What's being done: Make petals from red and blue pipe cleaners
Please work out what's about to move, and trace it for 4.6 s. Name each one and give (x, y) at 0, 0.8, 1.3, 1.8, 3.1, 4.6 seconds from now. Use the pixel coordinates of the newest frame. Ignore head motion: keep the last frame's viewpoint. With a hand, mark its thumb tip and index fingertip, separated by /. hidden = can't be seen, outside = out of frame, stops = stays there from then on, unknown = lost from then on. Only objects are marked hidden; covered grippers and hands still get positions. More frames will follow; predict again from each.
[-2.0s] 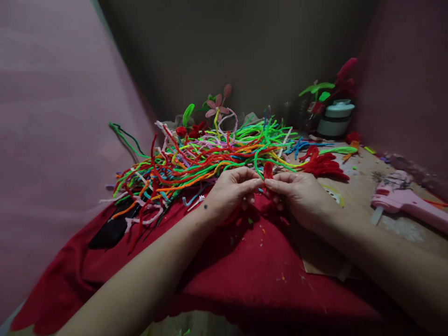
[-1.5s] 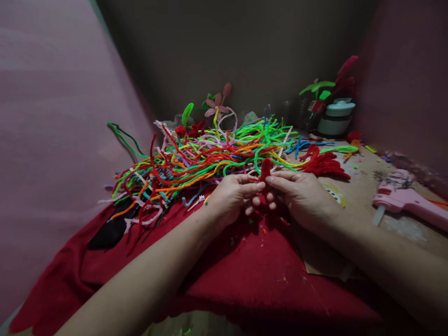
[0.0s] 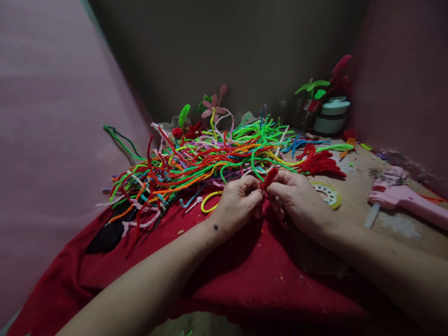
left hand: (328, 191)/(329, 196) (333, 192)/(329, 197) (333, 185)/(326, 192) (330, 182)/(325, 192) (325, 186)/(324, 194) (325, 178)/(319, 188)
right hand: (335, 193)/(337, 190) (330, 172)/(338, 189) (334, 165)/(340, 183) (330, 171)/(339, 187) (333, 190)/(333, 184) (328, 173)/(327, 172)

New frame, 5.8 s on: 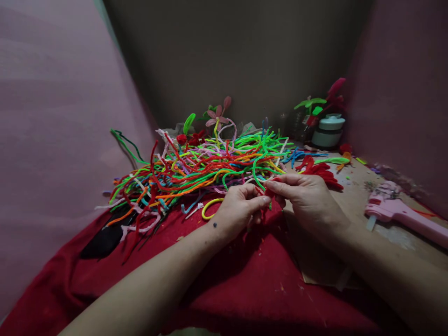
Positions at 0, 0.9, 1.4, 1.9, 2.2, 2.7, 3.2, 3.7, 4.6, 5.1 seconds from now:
red pipe cleaner petal: (271, 191) (271, 183) (274, 184) (288, 171) (277, 176) (270, 178) (262, 182) (259, 184) (257, 191) (259, 190)
left hand: (337, 198)/(331, 204) (335, 198)/(331, 200) (336, 199)/(333, 204) (341, 212)/(340, 219) (340, 196)/(330, 198) (332, 189)/(323, 186) (327, 182)/(323, 184) (329, 188)/(321, 190) (321, 198)/(320, 194) (324, 192)/(318, 188)
right hand: (331, 180)/(334, 193) (329, 183)/(327, 188) (330, 184)/(331, 190) (340, 170)/(348, 179) (332, 178)/(337, 188) (328, 184)/(338, 195) (324, 192)/(334, 203) (321, 197)/(324, 207) (324, 205)/(325, 214) (322, 204)/(333, 214)

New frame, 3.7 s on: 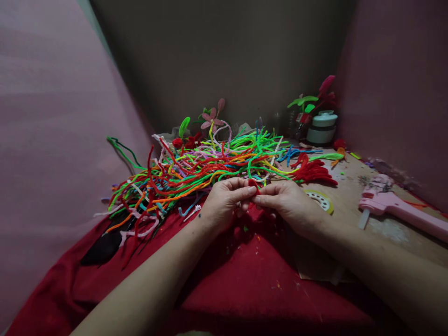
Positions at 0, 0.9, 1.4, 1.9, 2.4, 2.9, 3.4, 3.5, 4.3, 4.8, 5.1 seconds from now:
left hand: (321, 187)/(315, 190) (315, 198)/(314, 194) (317, 191)/(312, 188) (324, 192)/(322, 194) (323, 190)/(323, 196) (328, 193)/(316, 196) (327, 193)/(321, 188) (322, 189)/(319, 186) (320, 195)/(317, 194) (317, 201)/(317, 193) (316, 197)/(313, 190)
right hand: (315, 197)/(318, 207) (318, 204)/(320, 214) (316, 203)/(327, 213) (317, 202)/(325, 211) (318, 203)/(330, 211) (320, 191)/(330, 200) (319, 194)/(328, 199) (319, 192)/(327, 199) (319, 198)/(324, 206) (324, 198)/(330, 211) (320, 199)/(322, 206)

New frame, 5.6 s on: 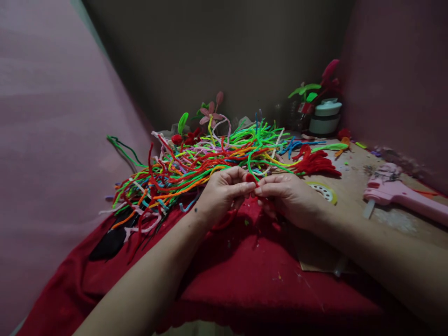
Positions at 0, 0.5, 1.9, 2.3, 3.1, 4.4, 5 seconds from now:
red pipe cleaner petal: (252, 182) (255, 182) (259, 175) (261, 181) (257, 182) (259, 183) (263, 171)
left hand: (322, 184)/(313, 184) (315, 171)/(318, 175) (324, 181)/(316, 183) (325, 185)/(320, 186) (318, 173)/(319, 183) (322, 188)/(323, 202) (316, 186)/(316, 191)
right hand: (320, 192)/(327, 196) (319, 189)/(328, 198) (321, 186)/(326, 190) (319, 188)/(320, 191) (323, 179)/(323, 186) (322, 180)/(321, 185) (326, 177)/(323, 183)

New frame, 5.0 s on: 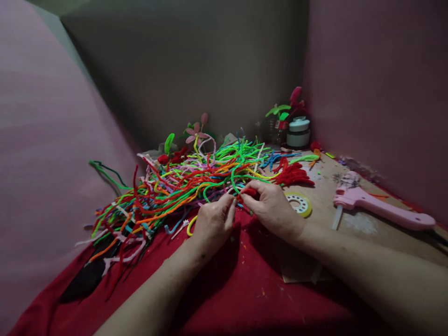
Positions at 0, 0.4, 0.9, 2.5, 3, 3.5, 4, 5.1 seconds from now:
red pipe cleaner petal: (246, 193) (241, 160) (283, 155) hidden hidden hidden hidden hidden
left hand: (298, 203)/(300, 207) (300, 173)/(299, 182) (345, 161)/(345, 163) (296, 170)/(300, 176) (294, 172)/(297, 179) (282, 175)/(283, 170) (269, 189)/(269, 186) (276, 195)/(274, 200)
right hand: (307, 194)/(305, 200) (298, 200)/(318, 217) (302, 198)/(308, 211) (182, 297)/(200, 267) (217, 301)/(204, 267) (258, 238)/(255, 251) (286, 210)/(294, 221) (289, 216)/(300, 227)

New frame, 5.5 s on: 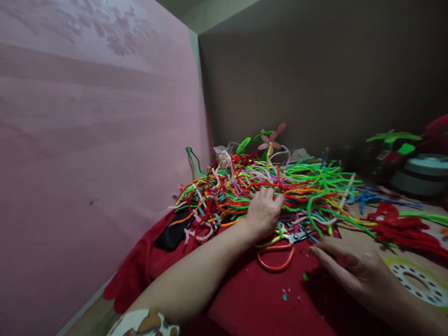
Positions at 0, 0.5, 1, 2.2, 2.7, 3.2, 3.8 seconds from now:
left hand: (342, 206)/(343, 198) (343, 201)/(338, 202) (322, 194)/(324, 195) (312, 193)/(315, 193) (278, 155)/(278, 152) (315, 187)/(315, 182) (301, 186)/(311, 181)
right hand: (379, 253)/(387, 268) (381, 253)/(391, 271) (426, 211)/(425, 215) (337, 212)/(337, 212) (338, 177)/(338, 176) (332, 169)/(339, 174) (337, 165)/(348, 167)

